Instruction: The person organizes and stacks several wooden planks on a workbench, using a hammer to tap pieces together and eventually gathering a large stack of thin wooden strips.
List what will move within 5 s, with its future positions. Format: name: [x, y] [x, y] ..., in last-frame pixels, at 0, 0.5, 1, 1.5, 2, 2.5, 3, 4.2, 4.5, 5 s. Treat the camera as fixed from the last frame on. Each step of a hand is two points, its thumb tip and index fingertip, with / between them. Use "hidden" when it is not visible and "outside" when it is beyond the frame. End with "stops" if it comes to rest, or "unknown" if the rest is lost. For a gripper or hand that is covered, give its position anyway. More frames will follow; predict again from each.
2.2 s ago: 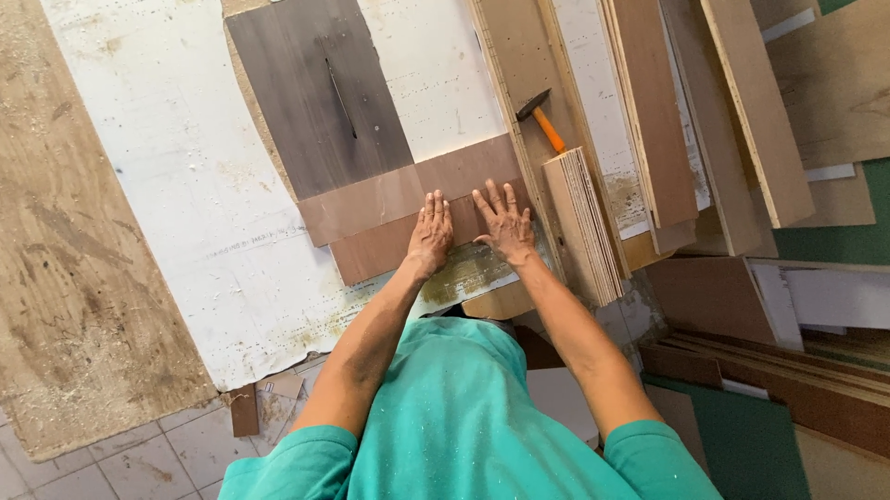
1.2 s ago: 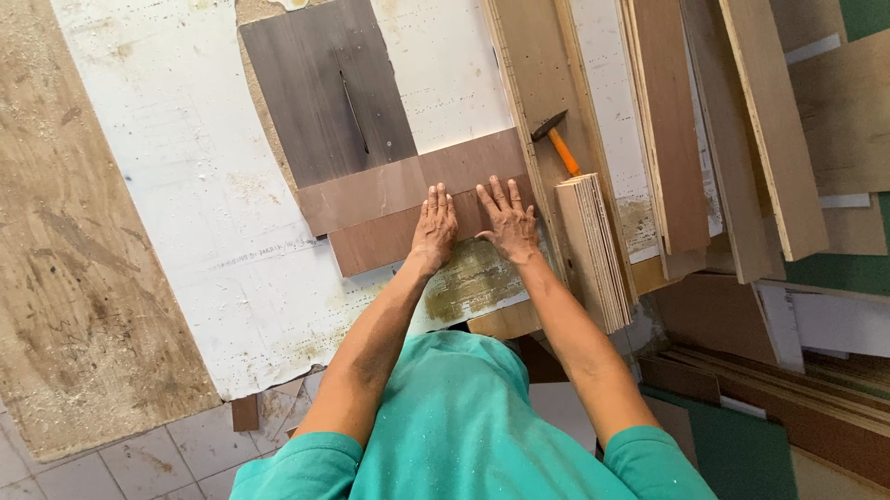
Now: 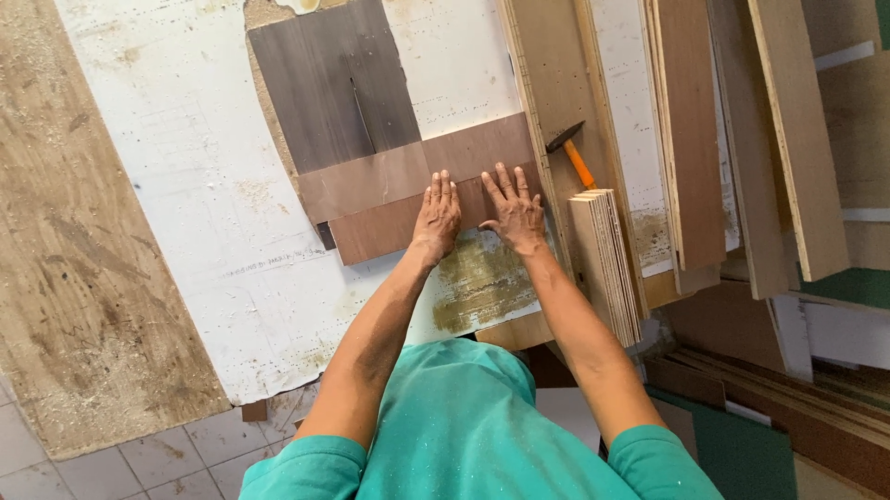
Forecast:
reddish-brown plywood planks: [424, 187] [423, 183] [419, 175] [417, 169] [417, 160] [416, 152] [418, 149] [422, 133] [420, 129] [419, 120]
left hand: [447, 235]/[451, 187] [444, 234]/[450, 182] [442, 229]/[447, 175] [443, 222]/[445, 168] [439, 213]/[443, 159] [439, 207]/[441, 153] [471, 199]/[448, 144] [474, 185]/[446, 131] [473, 181]/[444, 126] [471, 175]/[442, 119]
right hand: [483, 227]/[483, 174] [482, 222]/[482, 170] [479, 215]/[480, 161] [478, 207]/[479, 152] [475, 199]/[476, 143] [474, 193]/[476, 137] [475, 191]/[476, 135] [474, 176]/[474, 119] [473, 172]/[472, 115] [472, 164]/[472, 107]

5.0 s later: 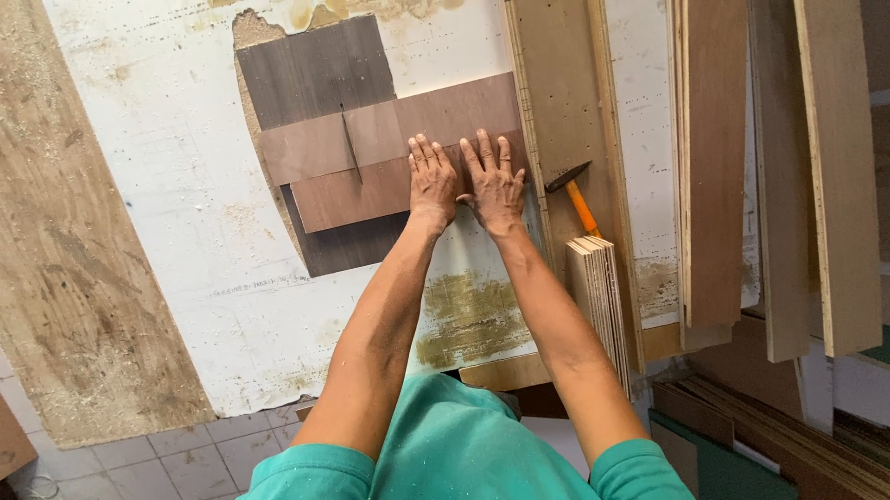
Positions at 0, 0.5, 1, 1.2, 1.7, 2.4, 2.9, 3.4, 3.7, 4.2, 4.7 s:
reddish-brown plywood planks: [409, 150] [409, 142] [408, 132] [409, 127] [424, 112] [421, 10] outside outside outside [147, 130] [238, 379]
left hand: [463, 207]/[435, 148] [462, 199]/[433, 139] [459, 189]/[430, 128] [457, 186]/[429, 124] [455, 175]/[426, 111] [419, 90]/[407, 17] [396, 51]/outside outside outside [192, 157]/[141, 161] [284, 391]/[236, 402]
right hand: [463, 200]/[463, 141] [461, 192]/[462, 133] [459, 180]/[459, 121] [458, 177]/[459, 117] [453, 166]/[456, 105] [438, 81]/[442, 12] [456, 186]/[472, 152] [457, 188]/[473, 152] [459, 186]/[475, 150] [454, 191]/[472, 156] [432, 249]/[441, 226]

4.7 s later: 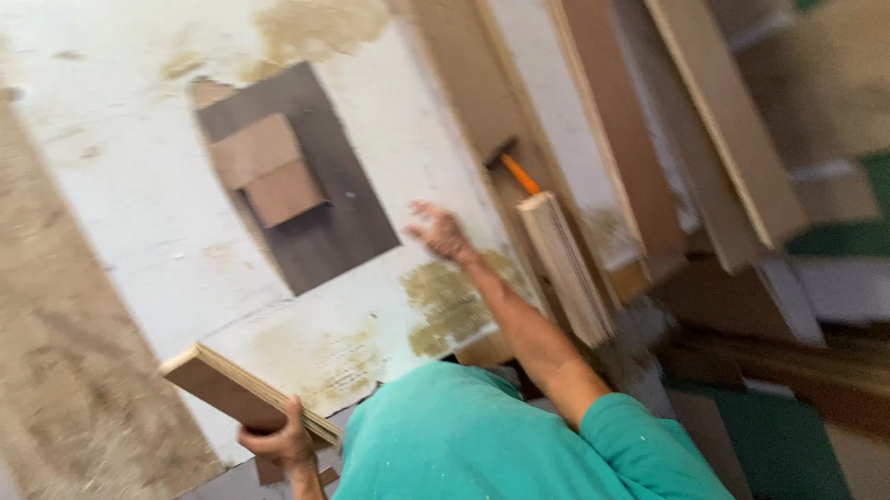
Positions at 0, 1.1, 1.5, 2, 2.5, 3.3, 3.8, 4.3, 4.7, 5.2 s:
reddish-brown plywood planks: [250, 399] [500, 282] [500, 281] [495, 279] [498, 281] [501, 285] [460, 313] [489, 302] [482, 292] [473, 300]
stack of thin light plywood strips: [566, 268] [566, 268] [566, 268] [566, 268] [566, 268] [566, 268] [566, 268] [556, 257] [560, 284] [546, 301]
small brown plywood offcuts: [270, 169] [270, 169] [271, 169] [189, 270] [232, 469] hidden hidden hidden hidden hidden
left hand: [297, 400]/[252, 423] [297, 334]/[278, 324] [280, 253]/[245, 189] [226, 314]/[179, 291] [247, 486]/outside [224, 493]/outside [407, 361]/[387, 353] [510, 331]/[452, 302] [523, 308]/[460, 291] [503, 331]/[446, 287]
right hand: [406, 234]/[409, 213] [512, 325]/[524, 314] [506, 320]/[523, 320] [501, 323]/[520, 318] [504, 321]/[522, 326] [506, 326]/[523, 315] [467, 358]/[483, 327] [567, 312]/[583, 294] [563, 343]/[592, 322] [554, 360]/[574, 340]

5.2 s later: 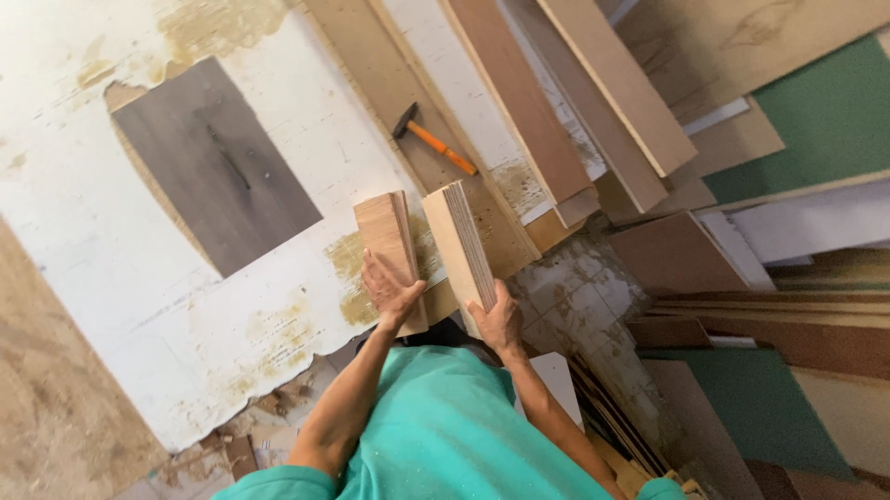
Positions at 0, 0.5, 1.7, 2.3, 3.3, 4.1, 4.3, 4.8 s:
reddish-brown plywood planks: [391, 260] [337, 292] [318, 298] [318, 296] [309, 298] [315, 295] stops
stack of thin light plywood strips: [462, 254] [359, 282] [349, 288] [359, 284] [338, 291] [347, 286] stops
left hand: [423, 286]/[364, 250] [362, 300]/[334, 276] [353, 315]/[328, 292] [353, 314]/[326, 279] [347, 313]/[309, 275] [333, 306]/[317, 279] stops
right hand: [467, 304]/[488, 285] [364, 313]/[369, 291] [352, 317]/[364, 295] [404, 314]/[409, 296] [392, 329]/[399, 313] [393, 323]/[402, 309] [393, 330]/[402, 316] [384, 334]/[392, 319]

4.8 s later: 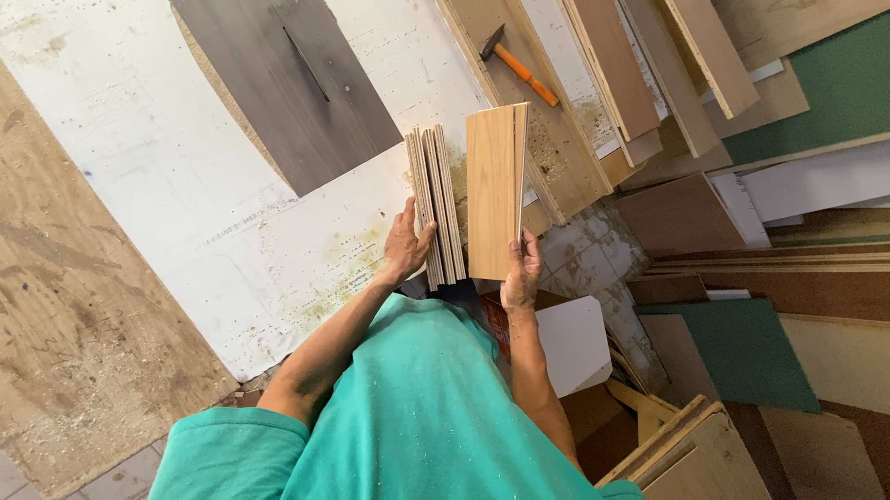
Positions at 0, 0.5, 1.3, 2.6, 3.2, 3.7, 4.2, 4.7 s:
reddish-brown plywood planks: [423, 208] [423, 209] [388, 216] [388, 216] [388, 216] [387, 215] [435, 205] [445, 202]
left hand: [434, 224]/[411, 195] [455, 227]/[415, 191] [458, 243]/[444, 200] [461, 249]/[448, 215] [455, 246]/[435, 218] [409, 237]/[375, 230] [435, 222]/[431, 219] [392, 228]/[396, 229]
right hand: [512, 238]/[516, 226] [498, 248]/[499, 234] [459, 264]/[458, 232] [456, 272]/[456, 240] [459, 270]/[459, 241] [461, 244]/[465, 229] [436, 250]/[467, 230] [447, 258]/[481, 223]

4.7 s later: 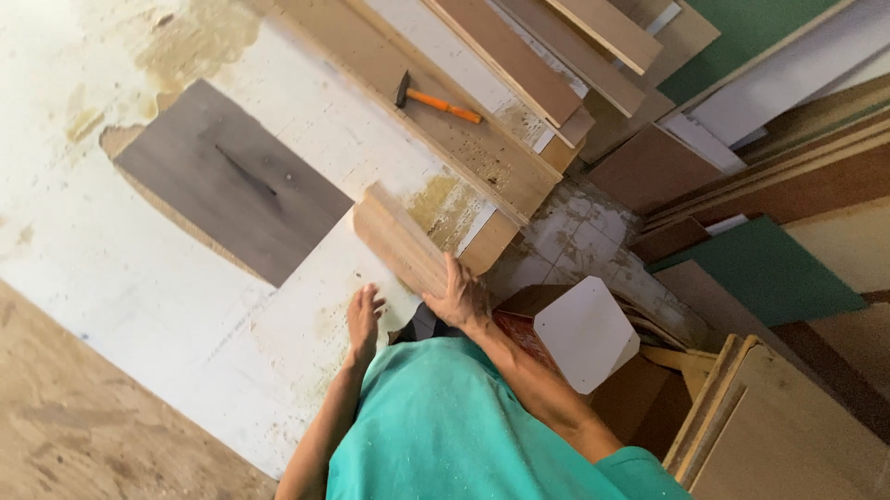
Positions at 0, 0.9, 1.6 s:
stack of thin light plywood strips: [412, 244] [389, 240] [373, 229]
left hand: [368, 288]/[374, 286] [412, 256]/[381, 259] [400, 252]/[358, 242]
right hand: [425, 298]/[446, 255] [453, 275]/[464, 256] [536, 227]/[536, 228]

